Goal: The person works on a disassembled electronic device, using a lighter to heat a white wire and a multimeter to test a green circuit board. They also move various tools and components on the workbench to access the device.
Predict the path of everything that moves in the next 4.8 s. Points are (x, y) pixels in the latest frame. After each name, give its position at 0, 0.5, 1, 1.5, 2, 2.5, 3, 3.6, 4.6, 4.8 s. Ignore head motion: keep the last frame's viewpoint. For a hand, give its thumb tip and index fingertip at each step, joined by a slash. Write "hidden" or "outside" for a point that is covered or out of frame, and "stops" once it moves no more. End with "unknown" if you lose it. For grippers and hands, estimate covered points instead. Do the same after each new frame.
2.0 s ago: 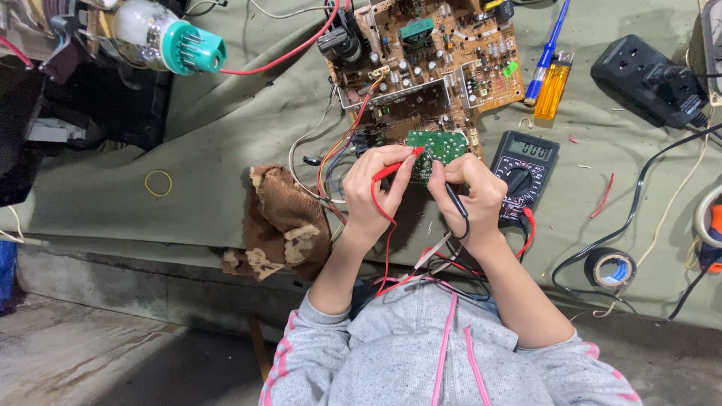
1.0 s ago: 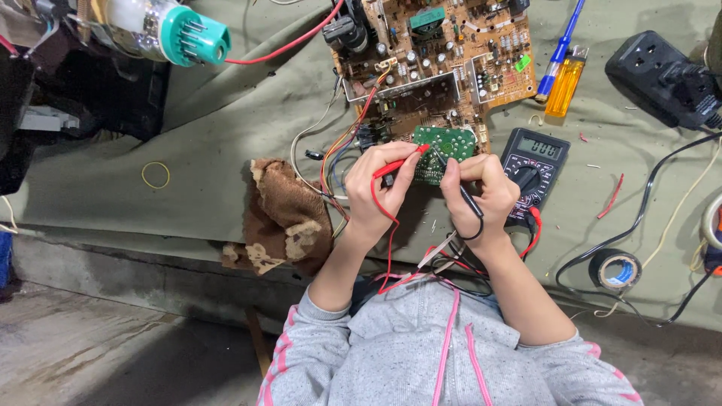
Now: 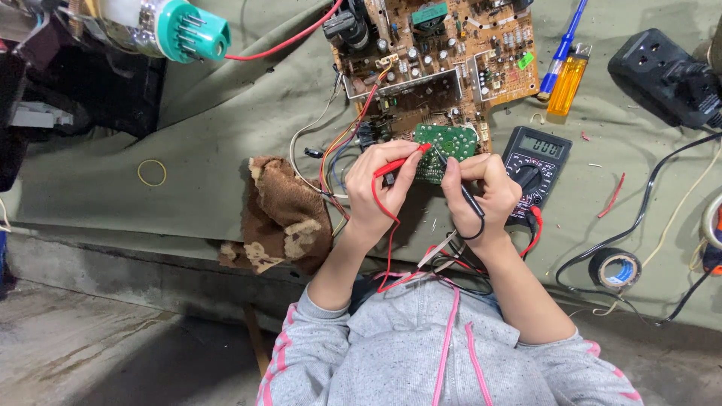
red multimeter probe: (403, 160) (405, 160) (405, 160) (404, 160) (405, 160) (405, 159) (405, 159) (405, 159) (373, 193) (382, 195)
black multimeter probe: (467, 195) (466, 194) (467, 194) (468, 194) (469, 195) (468, 193) (467, 193) (467, 192) (493, 204) (475, 209)
left hand: (419, 152)/(416, 151) (420, 152)/(417, 152) (420, 151)/(418, 150) (419, 151)/(417, 150) (420, 152)/(418, 151) (420, 151)/(417, 150) (420, 150)/(417, 150) (420, 150)/(418, 149) (392, 187)/(387, 183) (400, 192)/(397, 185)
right hand: (451, 159)/(459, 178) (451, 158)/(461, 177) (450, 158)/(459, 177) (451, 158)/(460, 177) (451, 159)/(461, 176) (450, 157)/(462, 175) (450, 156)/(462, 175) (448, 156)/(461, 176) (466, 178)/(488, 186) (452, 187)/(469, 192)

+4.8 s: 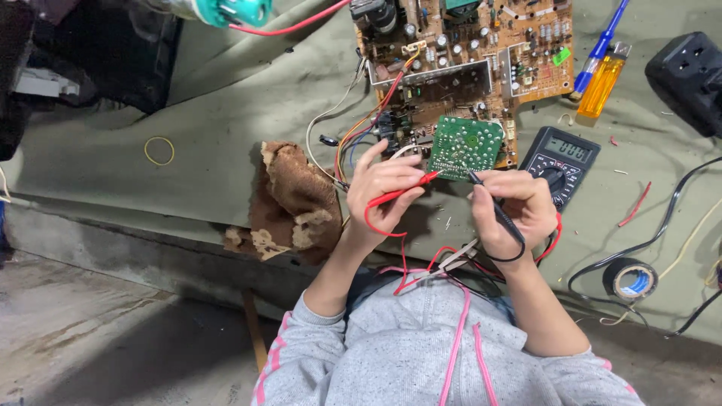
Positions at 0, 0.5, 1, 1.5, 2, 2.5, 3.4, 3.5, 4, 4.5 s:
red multimeter probe: (404, 189) (416, 191) (418, 190) (418, 191) (421, 191) (422, 191) (421, 185) stops
left hand: (423, 187)/(420, 180) (441, 188)/(435, 180) (440, 184)/(436, 179) (441, 183)/(437, 178) (443, 183)/(439, 180) (444, 187)/(442, 181) (442, 183)/(439, 179) stops
right hand: (476, 186)/(493, 192) (494, 180)/(490, 197) (480, 178)/(482, 197) stops

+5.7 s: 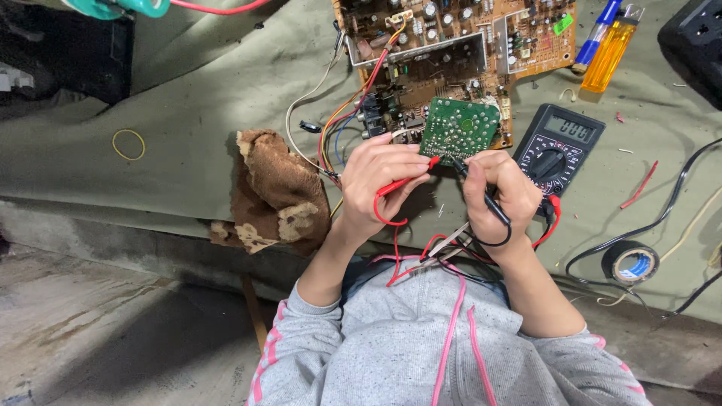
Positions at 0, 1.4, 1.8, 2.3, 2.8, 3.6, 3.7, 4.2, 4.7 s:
red multimeter probe: (407, 178) (409, 177) (409, 178) (405, 185) (423, 200) (448, 196) stops
black multimeter probe: (484, 194) (484, 195) (484, 195) (521, 196) (517, 199) (510, 204) (508, 206) stops
left hand: (429, 173)/(427, 169) (431, 172)/(429, 167) (431, 171)/(428, 169) (429, 187)/(421, 176) (446, 198)/(445, 192) (470, 186)/(471, 182) stops
right hand: (472, 163)/(476, 187) (473, 161)/(475, 186) (472, 162)/(475, 186) (509, 168)/(515, 180) (500, 169)/(512, 177) (490, 180)/(502, 188) (490, 180)/(501, 188) (487, 178)/(498, 186) (486, 178)/(495, 186)

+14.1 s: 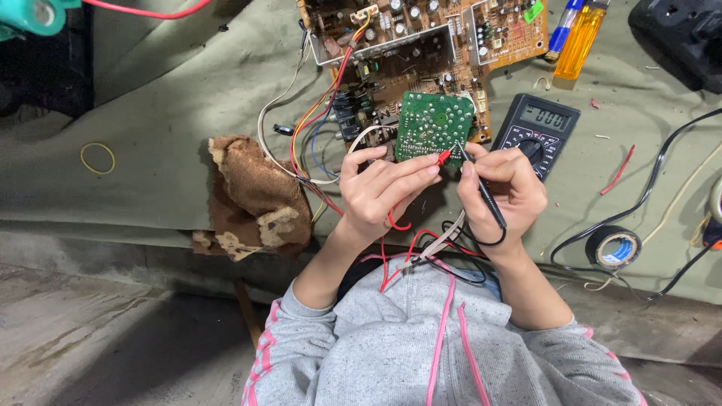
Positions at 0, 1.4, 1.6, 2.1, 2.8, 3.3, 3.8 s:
red multimeter probe: (417, 185) (359, 182) (365, 179) stops
black multimeter probe: (485, 194) (497, 182) (482, 176) (465, 175) (461, 172) stops
left hand: (432, 175)/(436, 169) (378, 179)/(374, 170) (384, 174)/(377, 166) stops
right hand: (465, 163)/(478, 172) (461, 166)/(481, 165) (451, 156)/(460, 157) (435, 155)/(444, 165) stops

